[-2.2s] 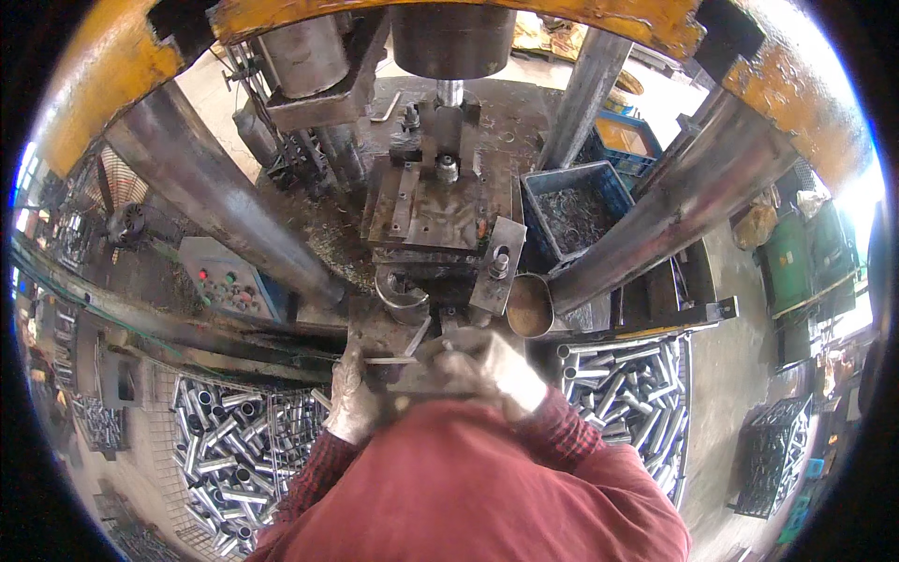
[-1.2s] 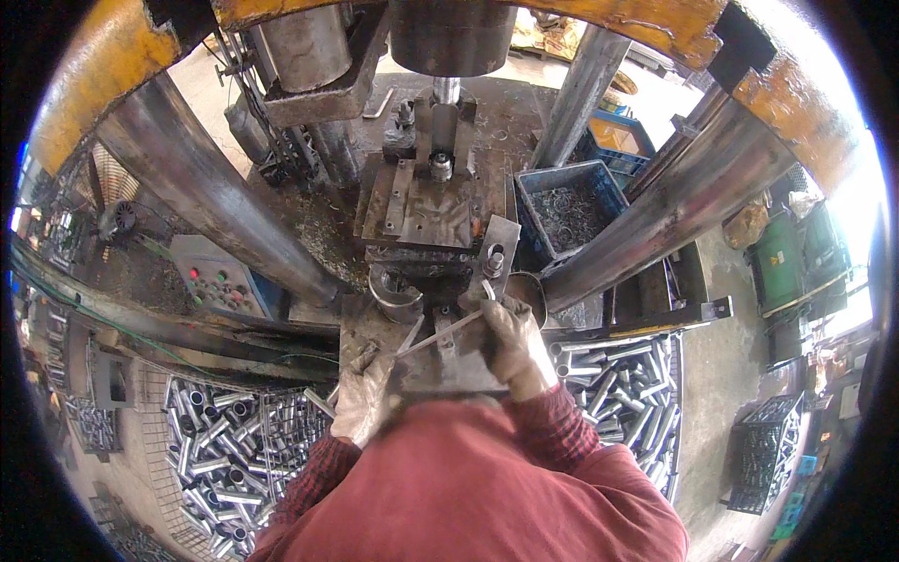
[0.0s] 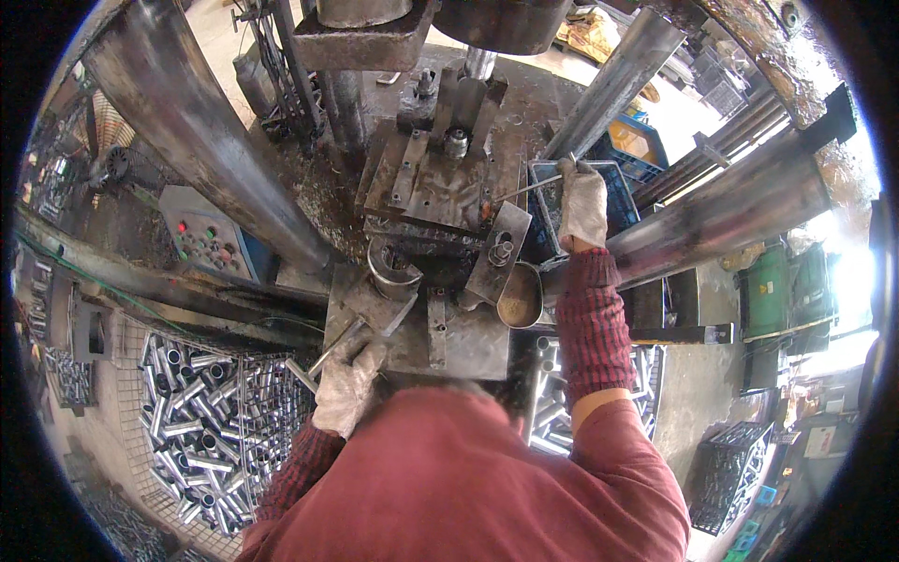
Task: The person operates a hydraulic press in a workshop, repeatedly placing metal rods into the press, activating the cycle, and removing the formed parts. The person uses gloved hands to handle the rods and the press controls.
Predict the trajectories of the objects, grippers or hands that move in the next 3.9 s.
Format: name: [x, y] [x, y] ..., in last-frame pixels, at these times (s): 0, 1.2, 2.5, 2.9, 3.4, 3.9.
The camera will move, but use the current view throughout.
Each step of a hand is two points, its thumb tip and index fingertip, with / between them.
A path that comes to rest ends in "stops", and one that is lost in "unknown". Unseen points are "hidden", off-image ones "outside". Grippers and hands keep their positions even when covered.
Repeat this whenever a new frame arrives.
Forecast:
thin long-shaft hex wrench: [531, 185] [516, 189] [394, 299] hidden hidden hidden
left hand: [377, 347]/[380, 341] [372, 347]/[375, 340] [394, 347]/[367, 308] [331, 372]/[331, 380] [260, 387]/[248, 367] [170, 305]/[170, 296]
right hand: [563, 162]/[558, 171] [540, 158]/[540, 166] [428, 287]/[417, 274] [378, 358]/[363, 288] [354, 406]/[356, 378] [373, 416]/[376, 391]

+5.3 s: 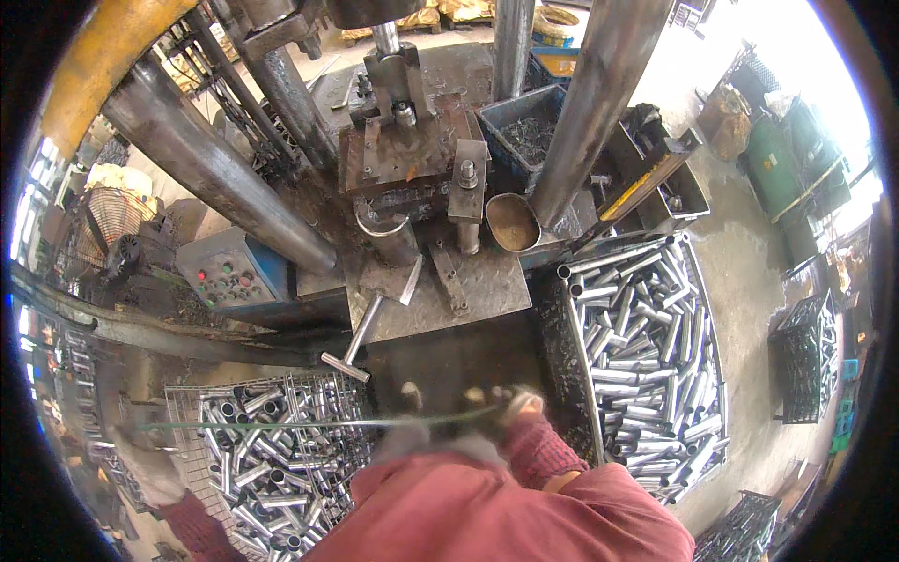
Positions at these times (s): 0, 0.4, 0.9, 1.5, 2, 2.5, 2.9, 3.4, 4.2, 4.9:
air blow gun with green hose: [508, 403] [556, 388] [577, 271] [548, 192] [436, 188] [447, 159] [446, 124] [452, 124] [464, 170] [464, 135]
left hand: [138, 438]/[113, 423] [115, 419]/[93, 406] [126, 431]/[112, 425] [130, 454]/[116, 454] [136, 458]/[116, 448] [139, 464]/[115, 453] [140, 465]/[123, 462] [139, 464]/[132, 462] [144, 457]/[132, 455] [143, 466]/[131, 469]
right hand: [508, 389]/[505, 389] [561, 362]/[560, 364] [551, 282]/[561, 297] [526, 210]/[519, 201] [423, 201]/[449, 201] [461, 188]/[453, 175] [452, 146]/[446, 141] [457, 135]/[454, 132] [470, 186]/[483, 183] [464, 149]/[479, 150]

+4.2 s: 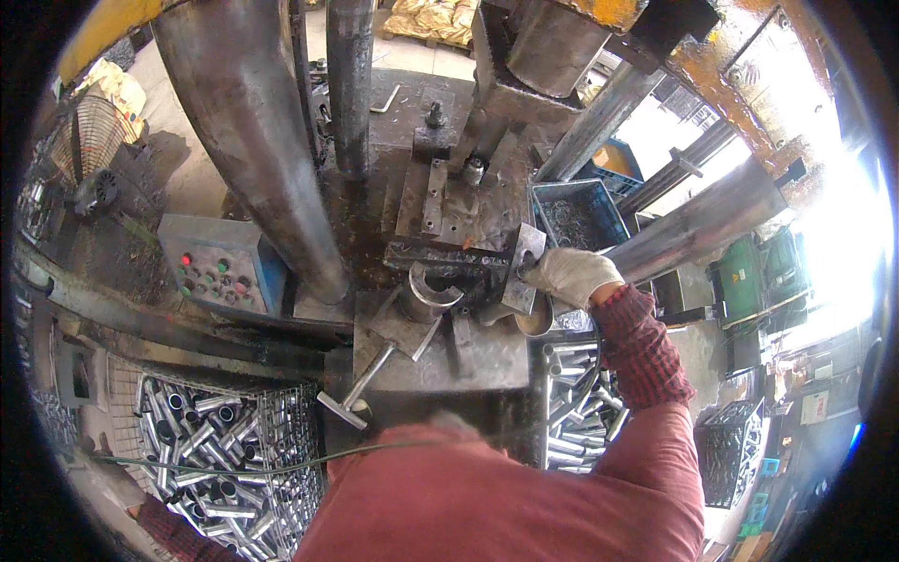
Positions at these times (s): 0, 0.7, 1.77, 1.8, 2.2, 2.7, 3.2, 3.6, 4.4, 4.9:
air blow gun with green hose: [528, 263] [531, 222] [521, 203] [520, 204] [495, 194] [500, 220] [523, 231] [530, 210] [380, 412] [307, 409]
left hand: [89, 449]/[75, 441] [90, 463]/[76, 462] unknown
right hand: [533, 283]/[539, 280] [529, 238]/[537, 239] [527, 216]/[531, 222] [525, 217]/[529, 223] [488, 210]/[494, 211] [497, 233]/[491, 227] [528, 249]/[534, 239] [516, 210]/[508, 196] [384, 418]/[379, 413] [304, 415]/[316, 414]

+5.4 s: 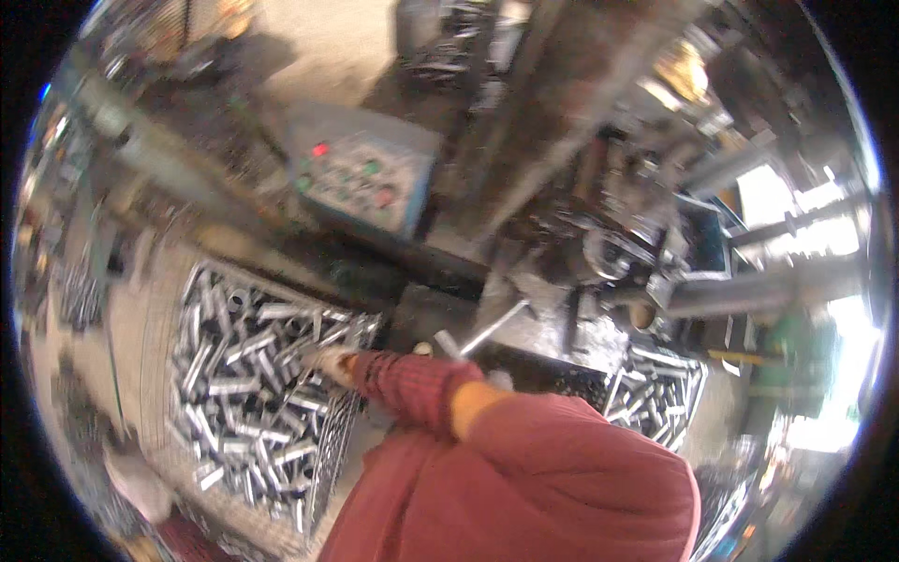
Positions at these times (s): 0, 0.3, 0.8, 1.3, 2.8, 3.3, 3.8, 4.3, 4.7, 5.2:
air blow gun with green hose: [317, 362] [334, 334] [345, 347] [362, 353] [360, 361] [345, 374] [358, 367] [350, 369] [346, 376] [350, 384]
flat steel bar with holes: [579, 320] [579, 320] [579, 320] [579, 320] [582, 343] [570, 333] [582, 335] [577, 344] [573, 335] [567, 330]
left hand: [122, 437]/[106, 420] [235, 413]/[229, 421] [380, 334]/[363, 335] [398, 349]/[379, 350] [402, 360]/[378, 354] [376, 373]/[356, 374] [394, 367]/[376, 367] [382, 370]/[365, 371] [378, 373]/[359, 375] [381, 380]/[360, 385]
right hand: [317, 372]/[312, 366] [389, 362]/[376, 330] [629, 239]/[631, 231] [617, 346]/[622, 335] [606, 348]/[567, 339] [582, 331]/[557, 328] [600, 331]/[568, 324] [581, 340]/[572, 336] [577, 333]/[571, 330] [584, 329]/[588, 318]

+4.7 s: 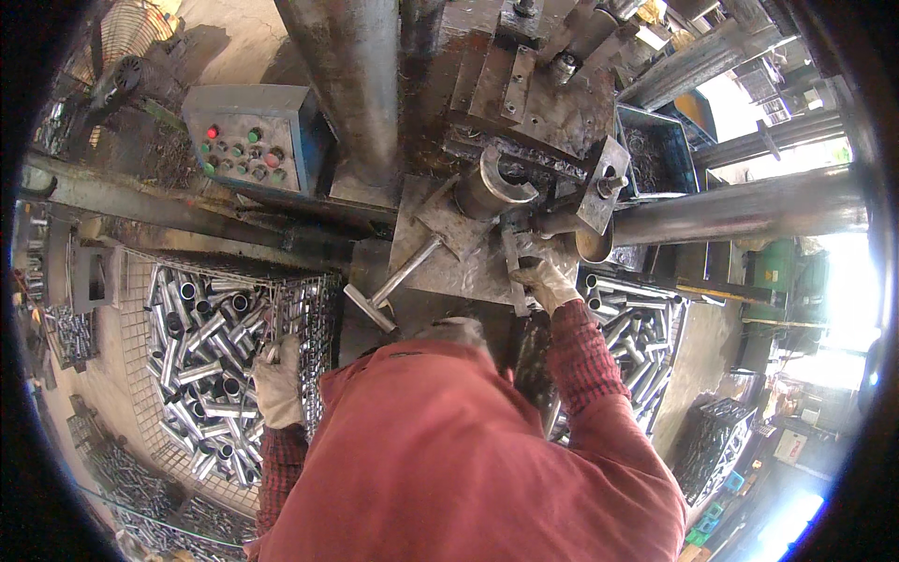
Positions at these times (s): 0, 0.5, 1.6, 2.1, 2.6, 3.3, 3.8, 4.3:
air blow gun with green hose: [272, 346] [280, 353] [259, 320] [278, 333] [249, 338] [389, 321] [466, 296] [467, 279]
left hand: [289, 339]/[281, 344] [296, 346]/[286, 352] [297, 406]/[293, 404] [264, 371]/[261, 371] [246, 373]/[232, 377] [318, 396]/[303, 379] [404, 370]/[387, 354] [413, 356]/[401, 342]
right hand: [514, 271]/[509, 267] [526, 265]/[530, 252] [452, 313]/[462, 312] [476, 408]/[482, 402] [405, 408]/[413, 396] [412, 326]/[385, 307] [449, 297]/[443, 293] [450, 268]/[445, 287]

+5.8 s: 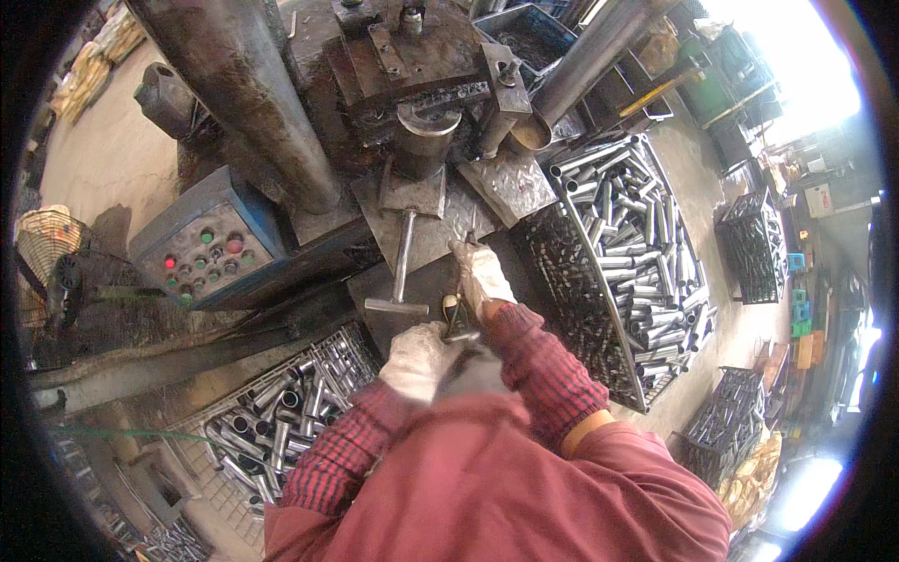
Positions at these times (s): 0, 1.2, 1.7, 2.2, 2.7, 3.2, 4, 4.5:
air blow gun with green hose: [468, 247] [486, 250] [455, 229] [494, 121] [507, 97] [490, 84] [473, 65] [446, 43]
left hand: [463, 345]/[444, 336] [472, 346]/[450, 338] [466, 334]/[447, 331] [494, 266]/[468, 258] [544, 229]/[518, 228] [547, 217]/[523, 203] [530, 183]/[506, 182] [519, 163]/[491, 173]
right hand: [452, 240]/[453, 255] [471, 246]/[468, 262] [441, 233]/[446, 250] [479, 125]/[475, 145] [492, 93]/[496, 124] [485, 98]/[481, 113] [470, 98]/[458, 97] [437, 78]/[429, 79]

